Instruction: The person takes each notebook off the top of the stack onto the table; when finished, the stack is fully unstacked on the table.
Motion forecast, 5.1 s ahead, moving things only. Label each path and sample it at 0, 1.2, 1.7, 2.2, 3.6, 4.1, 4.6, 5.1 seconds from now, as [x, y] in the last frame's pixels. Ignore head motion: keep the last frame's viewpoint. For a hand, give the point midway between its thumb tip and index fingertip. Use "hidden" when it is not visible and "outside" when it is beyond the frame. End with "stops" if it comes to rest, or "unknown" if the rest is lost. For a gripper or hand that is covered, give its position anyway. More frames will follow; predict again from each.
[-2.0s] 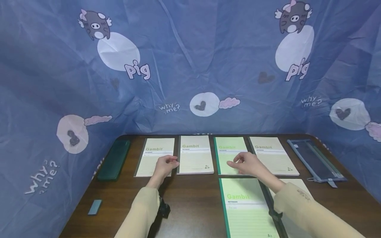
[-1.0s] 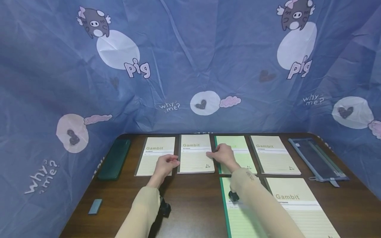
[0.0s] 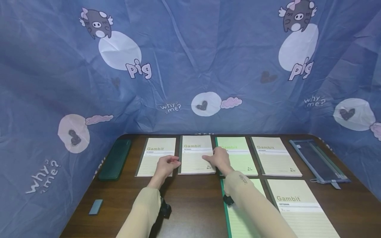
cream Gambit notebook with gray spine: [197, 154] [199, 155] [197, 165] [203, 184] [199, 208] stops
right hand: [204, 156] [210, 151] [209, 160] [214, 178] [214, 203] [214, 204] [213, 205] [215, 209]

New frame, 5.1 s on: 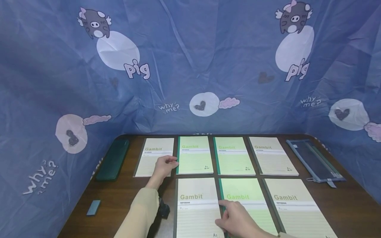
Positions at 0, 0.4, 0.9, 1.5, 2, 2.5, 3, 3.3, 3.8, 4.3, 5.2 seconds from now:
green Gambit notebook with green spine: [194, 155] [194, 155] [194, 155] [194, 155] [194, 155] [194, 155] [195, 155] [194, 155] [193, 154] [181, 152] [147, 185]
left hand: [177, 158] [177, 158] [178, 159] [178, 159] [176, 159] [181, 158] [185, 157] [183, 154] [179, 151] [171, 148] [138, 180]
right hand: [213, 209] [213, 203] [211, 180] [209, 158] stops

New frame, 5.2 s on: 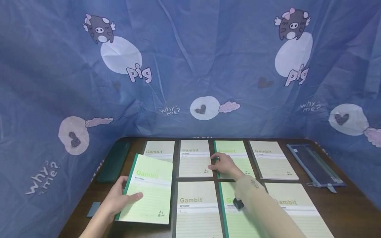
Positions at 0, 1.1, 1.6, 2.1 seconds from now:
green Gambit notebook with green spine: [147, 188] [144, 213] [146, 214] hidden
left hand: [139, 183] [128, 216] [129, 217] unknown

